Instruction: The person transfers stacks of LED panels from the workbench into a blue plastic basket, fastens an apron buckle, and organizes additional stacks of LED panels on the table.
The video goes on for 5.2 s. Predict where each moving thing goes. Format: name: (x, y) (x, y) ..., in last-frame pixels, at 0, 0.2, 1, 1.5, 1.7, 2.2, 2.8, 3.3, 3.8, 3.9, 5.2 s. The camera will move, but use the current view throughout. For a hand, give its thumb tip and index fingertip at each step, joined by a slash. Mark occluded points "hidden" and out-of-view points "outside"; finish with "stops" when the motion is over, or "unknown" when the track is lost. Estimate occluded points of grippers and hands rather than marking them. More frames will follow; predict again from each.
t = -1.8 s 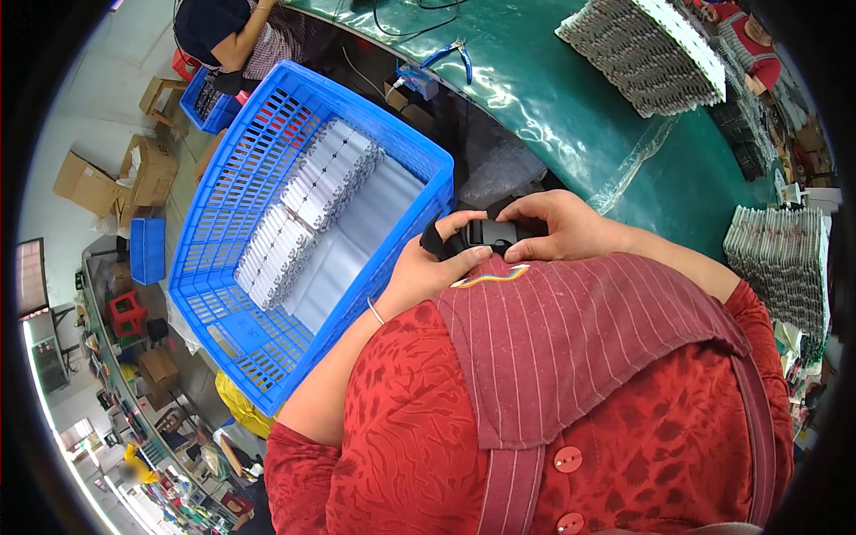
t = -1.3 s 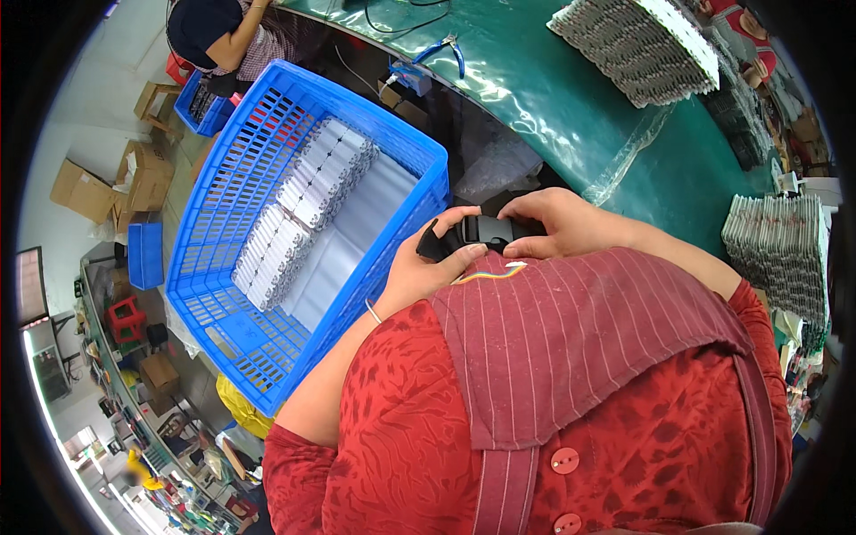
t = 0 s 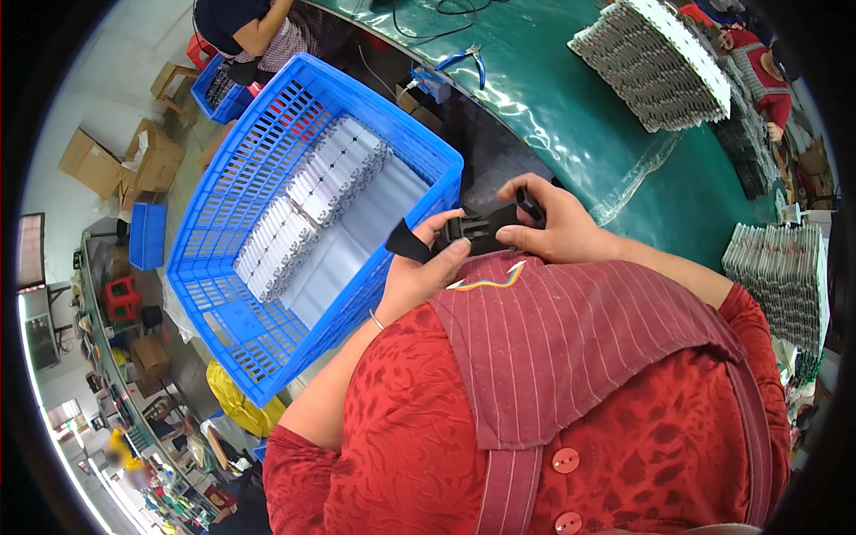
black strap with plastic buckle: (487, 227) (477, 234) (477, 241) (472, 239) (475, 237) (478, 232) (477, 240) (487, 228) (488, 229) (486, 230) (485, 237)
left hand: (465, 245)/(463, 217) (470, 250)/(456, 218) (451, 235)/(457, 222) (412, 217)/(439, 231) (409, 217)/(438, 238) (398, 210)/(421, 240) (393, 221)/(410, 250) (420, 211)/(398, 191) (477, 244)/(472, 224) (475, 242)/(472, 221) (453, 269)/(450, 255)
right hand: (504, 231)/(510, 201) (492, 247)/(497, 220) (484, 262)/(474, 232) (485, 260)/(478, 228) (490, 258)/(479, 224) (490, 253)/(482, 218) (489, 258)/(478, 228) (491, 238)/(485, 223) (494, 244)/(486, 221) (493, 246)/(486, 221) (486, 252)/(490, 226)

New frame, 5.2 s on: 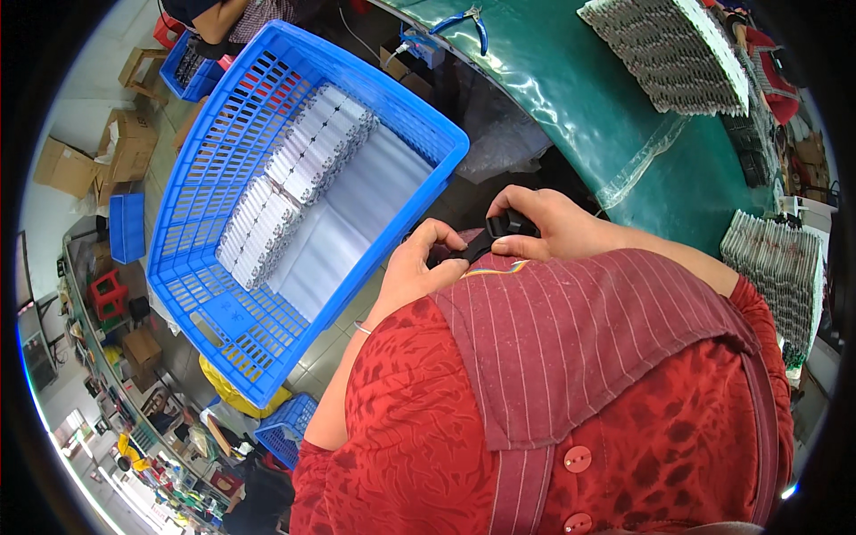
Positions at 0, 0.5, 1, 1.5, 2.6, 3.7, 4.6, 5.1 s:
black strap with plastic buckle: (495, 231) (497, 223) (500, 224) (498, 223) (480, 226) (467, 231) (471, 237) (471, 241)
left hand: (460, 266)/(455, 249) (489, 250)/(477, 220) (480, 248)/(484, 222) (471, 236)/(470, 230) (453, 220)/(452, 216) (449, 231)/(445, 232) (421, 285)/(420, 280) (417, 293)/(410, 290)
right hand: (499, 251)/(500, 218) (501, 242)/(493, 213) (501, 246)/(487, 214) (499, 245)/(483, 210) (476, 250)/(476, 211) (477, 238)/(474, 229) (485, 245)/(479, 234) (481, 252)/(476, 240)

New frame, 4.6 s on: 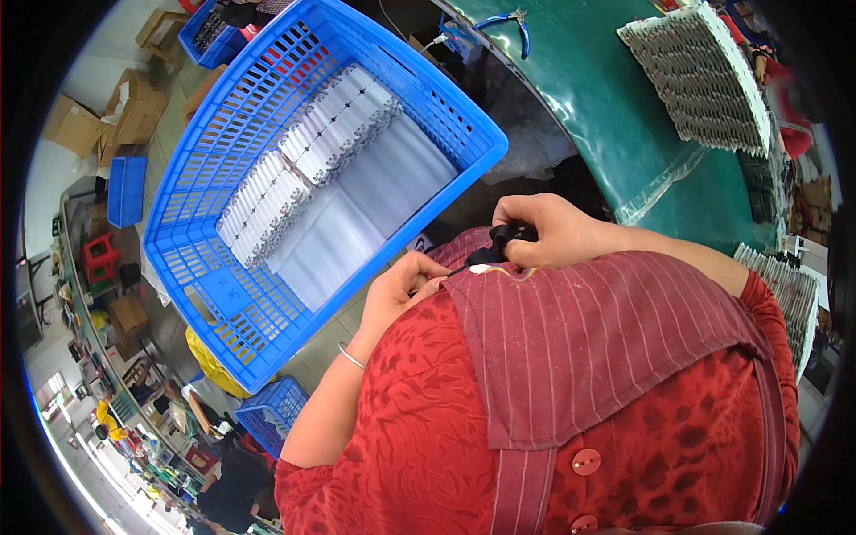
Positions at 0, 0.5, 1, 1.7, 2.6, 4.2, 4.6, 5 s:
black strap with plastic buckle: (500, 241) (499, 245) (501, 244) (500, 248) (497, 244) (505, 214) (521, 232) (524, 240)
left hand: (442, 284)/(441, 278) (436, 291)/(429, 287) (451, 287)/(446, 271) (435, 311)/(439, 290) (431, 305)/(433, 291) (488, 200)/(478, 196) (534, 244)/(526, 226) (533, 248)/(540, 224)
right hand: (515, 250)/(509, 238) (511, 257)/(504, 244) (514, 255)/(507, 243) (506, 264)/(506, 255) (502, 263)/(497, 248) (529, 255)/(508, 222) (546, 247)/(509, 176) (542, 257)/(512, 174)

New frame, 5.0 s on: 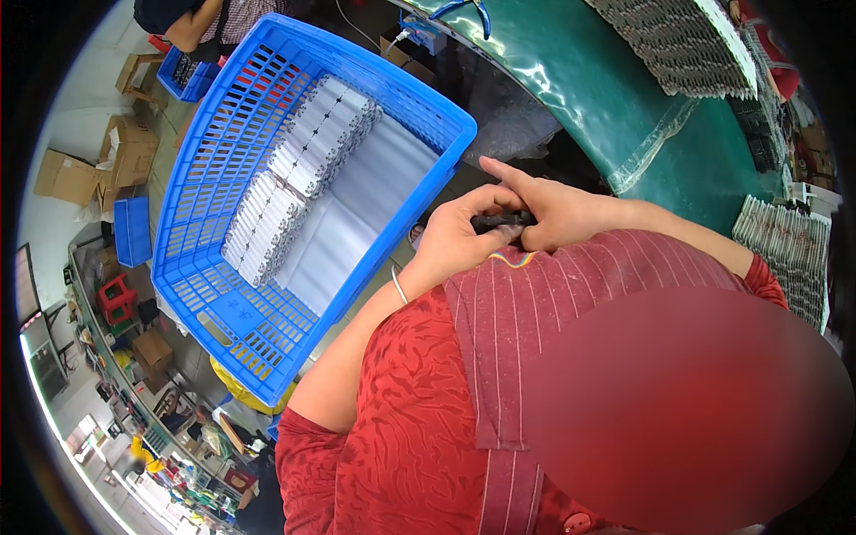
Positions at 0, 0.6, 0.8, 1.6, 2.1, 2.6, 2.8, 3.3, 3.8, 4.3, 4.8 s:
black strap with plastic buckle: (506, 221) (518, 224) (528, 223) (511, 210) (512, 212) (507, 223) (504, 225) (495, 228) (494, 232) (489, 239) (503, 239)
left hand: (515, 228)/(519, 202) (512, 234)/(511, 212) (517, 231)/(520, 212) (496, 226)/(485, 198) (489, 230)/(498, 214) (501, 245)/(480, 191) (506, 258)/(483, 200) (508, 257)/(480, 205) (509, 254)/(464, 217) (461, 222)/(455, 206) (481, 272)/(476, 225)
right hand: (528, 236)/(486, 155) (563, 251)/(554, 221) (565, 242)/(565, 226) (535, 219)/(527, 209) (535, 212)/(528, 198) (525, 217)/(520, 201) (520, 229)/(502, 209) (504, 242)/(495, 213) (508, 248)/(484, 204) (492, 272)/(475, 218) (505, 265)/(488, 230)

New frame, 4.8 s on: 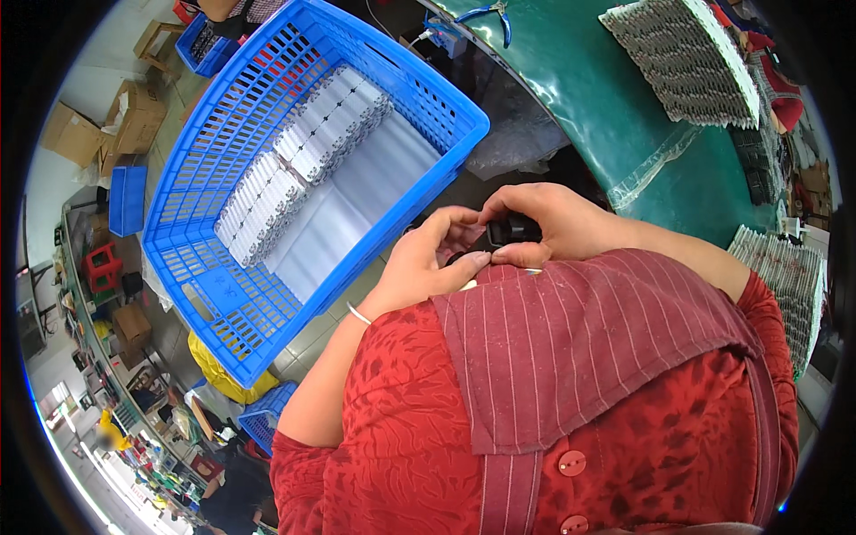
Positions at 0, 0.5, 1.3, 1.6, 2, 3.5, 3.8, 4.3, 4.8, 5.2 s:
black strap with plastic buckle: (506, 233) (500, 232) (500, 225) (492, 220) (477, 221) (467, 249) (469, 246) (473, 242) (489, 248) (491, 251)
left hand: (481, 263)/(479, 217) (477, 260)/(476, 230) (466, 238)/(470, 228) (464, 231)/(465, 225) (450, 228)/(451, 226) (436, 272)/(440, 258) (423, 306)/(436, 284) (411, 317)/(421, 294) (393, 332)/(403, 309) (392, 332)/(397, 309)
right hand: (506, 257)/(492, 222) (500, 257)/(489, 219) (499, 251)/(486, 210) (493, 254)/(479, 204) (477, 244)/(474, 200) (471, 261)/(477, 251) (476, 261)/(479, 247) (476, 255)/(476, 242) (485, 264)/(487, 254) (482, 269)/(481, 261)

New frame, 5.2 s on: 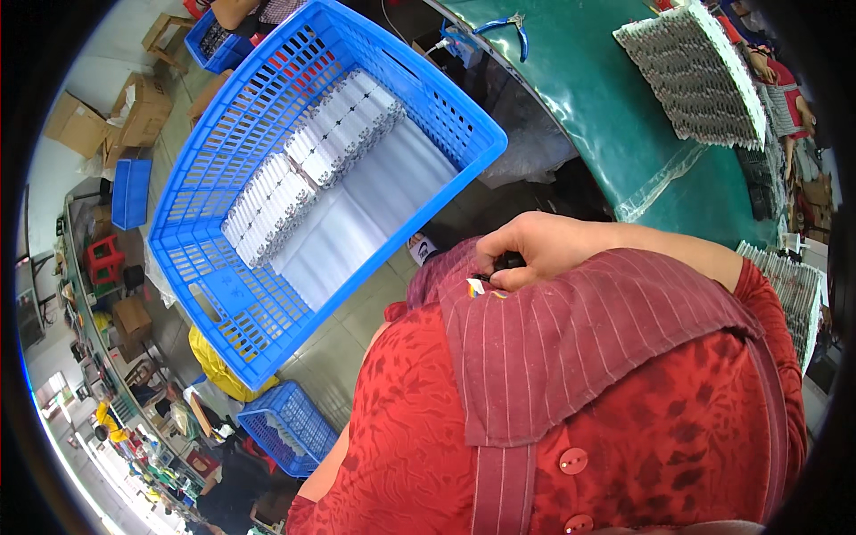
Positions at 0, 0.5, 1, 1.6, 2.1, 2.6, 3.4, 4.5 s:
black strap with plastic buckle: (504, 263) (506, 264) (503, 250) (497, 242) (501, 228) (516, 215) (543, 218) (536, 220)
left hand: (403, 338)/(409, 315) (400, 334)/(407, 312) (429, 303)/(427, 261) (478, 231)/(489, 223) (504, 242)/(503, 232) (524, 225)/(525, 200) (533, 219)/(533, 207) (518, 239)/(527, 213)
right hand: (498, 283)/(497, 274) (500, 281)/(503, 276) (499, 269)/(499, 260) (503, 251)/(497, 230) (508, 236)/(504, 218) (531, 230)/(505, 150) (568, 241)/(564, 223) (560, 229)/(546, 209)

